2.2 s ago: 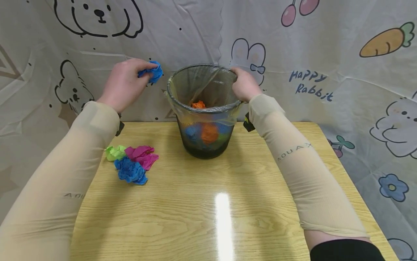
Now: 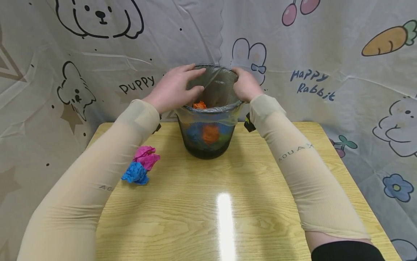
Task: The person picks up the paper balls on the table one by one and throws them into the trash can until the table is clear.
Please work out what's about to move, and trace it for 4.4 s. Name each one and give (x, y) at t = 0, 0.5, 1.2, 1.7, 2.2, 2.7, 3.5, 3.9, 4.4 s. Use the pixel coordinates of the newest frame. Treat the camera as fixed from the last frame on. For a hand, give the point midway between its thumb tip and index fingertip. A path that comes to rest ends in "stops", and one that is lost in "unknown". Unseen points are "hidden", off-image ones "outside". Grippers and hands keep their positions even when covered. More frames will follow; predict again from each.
left hand: (201, 81) (190, 76) (148, 77) (136, 95) (153, 137) (156, 152) (157, 161) (157, 161) (154, 153)

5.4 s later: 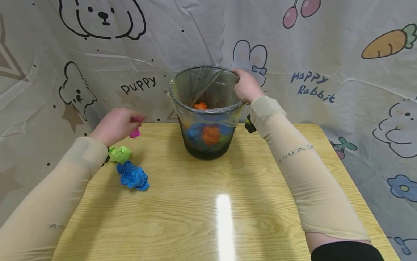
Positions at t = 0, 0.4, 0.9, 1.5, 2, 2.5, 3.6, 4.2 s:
pink crumpled paper ball: (136, 128) (133, 114) (137, 93) (154, 78) (175, 76) (199, 87) (212, 103) (212, 103)
left hand: (142, 121) (139, 107) (144, 85) (160, 68) (181, 67) (203, 77) (214, 88) (205, 80)

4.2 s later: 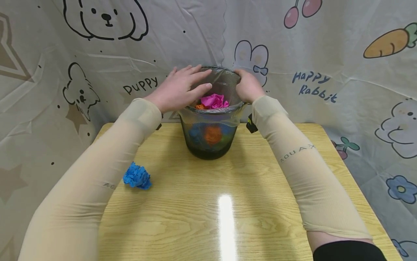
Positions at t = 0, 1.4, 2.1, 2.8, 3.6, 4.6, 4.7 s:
green crumpled paper ball: (123, 153) (123, 153) (123, 153) (123, 153) (129, 152) (125, 139) (125, 136)
left hand: (206, 80) (138, 101) (127, 134) (128, 145) (133, 152) (129, 139) (129, 135)

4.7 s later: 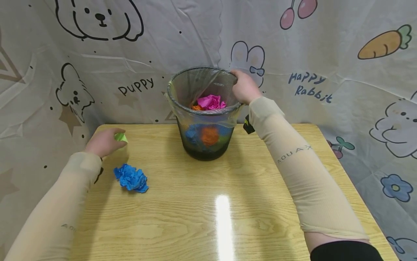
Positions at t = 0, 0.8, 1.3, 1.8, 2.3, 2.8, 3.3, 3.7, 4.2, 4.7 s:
green crumpled paper ball: (121, 138) (114, 101) (119, 74) (145, 64) (180, 69) (198, 84) (202, 89) (197, 122) stops
left hand: (125, 137) (120, 100) (125, 73) (152, 63) (186, 69) (203, 84) (205, 89) (206, 88) (197, 78) (181, 75)

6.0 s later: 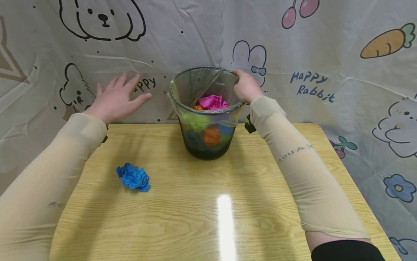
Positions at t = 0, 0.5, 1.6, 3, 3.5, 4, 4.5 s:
blue crumpled paper ball: (137, 180) (137, 180) (137, 180) (141, 178) (142, 166) (139, 154) (137, 139)
blue crumpled paper ball: (126, 171) (126, 171) hidden hidden hidden (139, 172) (139, 173)
left hand: (142, 85) (139, 103) (142, 151) (145, 176) (148, 163) (144, 150) (142, 136)

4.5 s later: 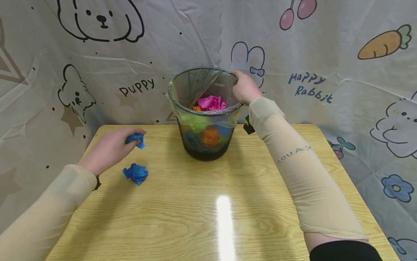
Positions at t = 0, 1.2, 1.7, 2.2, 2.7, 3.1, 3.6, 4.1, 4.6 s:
blue crumpled paper ball: (136, 140) (149, 92) (162, 78) (186, 79) (201, 91) (202, 98) (212, 113) stops
left hand: (141, 137) (154, 91) (167, 77) (189, 79) (202, 90) (204, 97) (208, 87) (201, 82) (172, 81)

